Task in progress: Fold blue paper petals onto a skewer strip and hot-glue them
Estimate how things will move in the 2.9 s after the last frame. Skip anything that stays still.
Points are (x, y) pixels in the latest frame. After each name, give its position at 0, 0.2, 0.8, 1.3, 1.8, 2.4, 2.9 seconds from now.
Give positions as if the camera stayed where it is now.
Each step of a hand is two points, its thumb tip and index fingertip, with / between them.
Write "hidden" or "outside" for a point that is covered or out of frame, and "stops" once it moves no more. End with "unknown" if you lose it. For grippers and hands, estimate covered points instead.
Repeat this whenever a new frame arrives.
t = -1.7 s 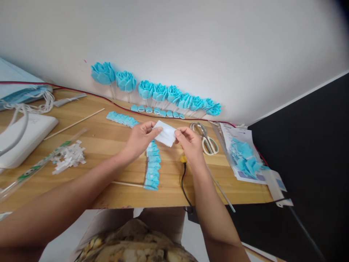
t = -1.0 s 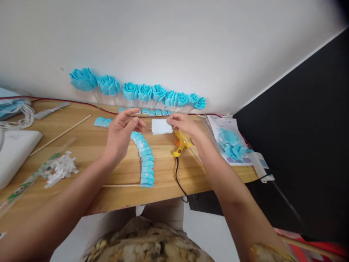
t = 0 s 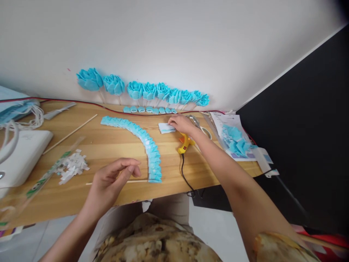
yellow hot glue gun: (185, 143) (185, 143) (185, 143) (185, 137) (189, 149) (230, 151) (225, 144)
left hand: (133, 166)/(138, 166) (132, 167)/(137, 167) (130, 177)/(134, 176) (130, 183)/(135, 182) (124, 183)/(130, 183) (149, 159)/(154, 158) (162, 130)/(165, 131)
right hand: (171, 123)/(168, 126) (172, 120)/(168, 120) (193, 131)/(187, 130) (182, 143)/(188, 136) (192, 158)/(194, 157) (217, 156)/(215, 152) (210, 149)/(209, 146)

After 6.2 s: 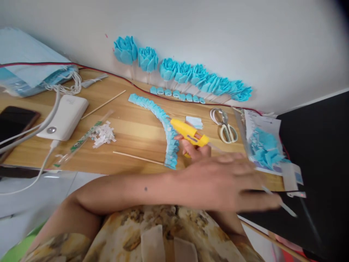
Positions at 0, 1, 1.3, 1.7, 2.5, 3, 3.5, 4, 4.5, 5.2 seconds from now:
yellow hot glue gun: hidden (198, 171) (196, 171) (196, 173) (197, 171) (195, 171) (194, 170) (202, 126) (193, 108) (198, 106)
left hand: (253, 199)/(264, 199) (143, 159)/(144, 158) (143, 159)/(144, 159) (142, 158)/(145, 159) (142, 159)/(144, 161) (142, 158)/(144, 161) (142, 158)/(144, 161) (143, 159)/(146, 158) (125, 99)/(126, 102) (129, 93)/(130, 95)

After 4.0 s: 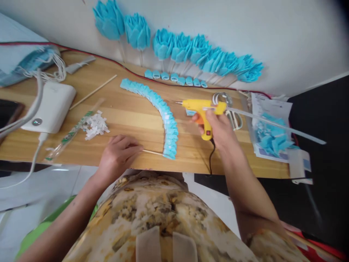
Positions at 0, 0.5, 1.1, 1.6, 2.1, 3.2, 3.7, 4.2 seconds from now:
yellow hot glue gun: (203, 111) (193, 91) (199, 88) (198, 91) (203, 96) (199, 98) stops
strip of blue paper petals: (160, 104) (160, 104) (162, 107) (163, 107) (162, 111) (158, 106) stops
left hand: (139, 150)/(143, 149) (116, 85)/(118, 89) (121, 79)/(122, 81) (129, 64)/(133, 63) (133, 61)/(134, 59) (127, 57)/(127, 60) (122, 59)/(124, 62) (118, 62)/(122, 64)
right hand: (205, 108)/(196, 113) (191, 92)/(184, 95) (197, 89)/(189, 92) (195, 91)/(188, 96) (202, 96)/(193, 101) (196, 98)/(191, 105) stops

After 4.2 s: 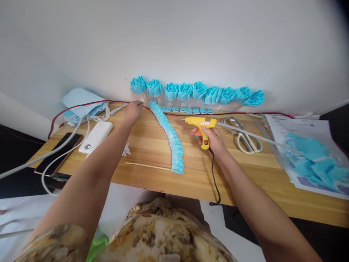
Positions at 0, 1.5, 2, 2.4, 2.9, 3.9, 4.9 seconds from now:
left hand: (142, 105)/(145, 105) (136, 113)/(134, 116) (130, 105)/(131, 105) (127, 117)/(131, 115) (113, 134)/(122, 135) (109, 142)/(121, 139) (113, 140)/(115, 144)
right hand: (200, 125)/(195, 129) (203, 124)/(198, 126) (204, 124)/(199, 126) (204, 125)/(199, 125) stops

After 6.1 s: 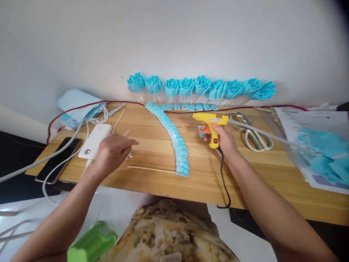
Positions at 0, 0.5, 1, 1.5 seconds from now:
left hand: (129, 143)/(137, 145) (121, 131)/(123, 127) (150, 190)/(162, 188) (150, 141)/(151, 140)

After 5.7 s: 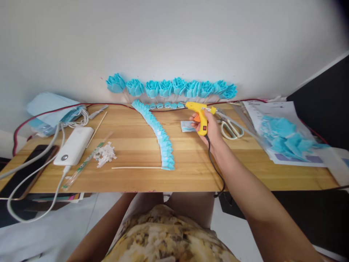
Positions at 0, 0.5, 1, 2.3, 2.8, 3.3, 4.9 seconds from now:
yellow hot glue gun: (201, 113) (198, 113) (196, 114) (191, 120) stops
right hand: (203, 106)/(197, 111) (200, 108)/(195, 113) (198, 109)/(194, 113) (192, 117)/(186, 125) (193, 116)/(186, 124) stops

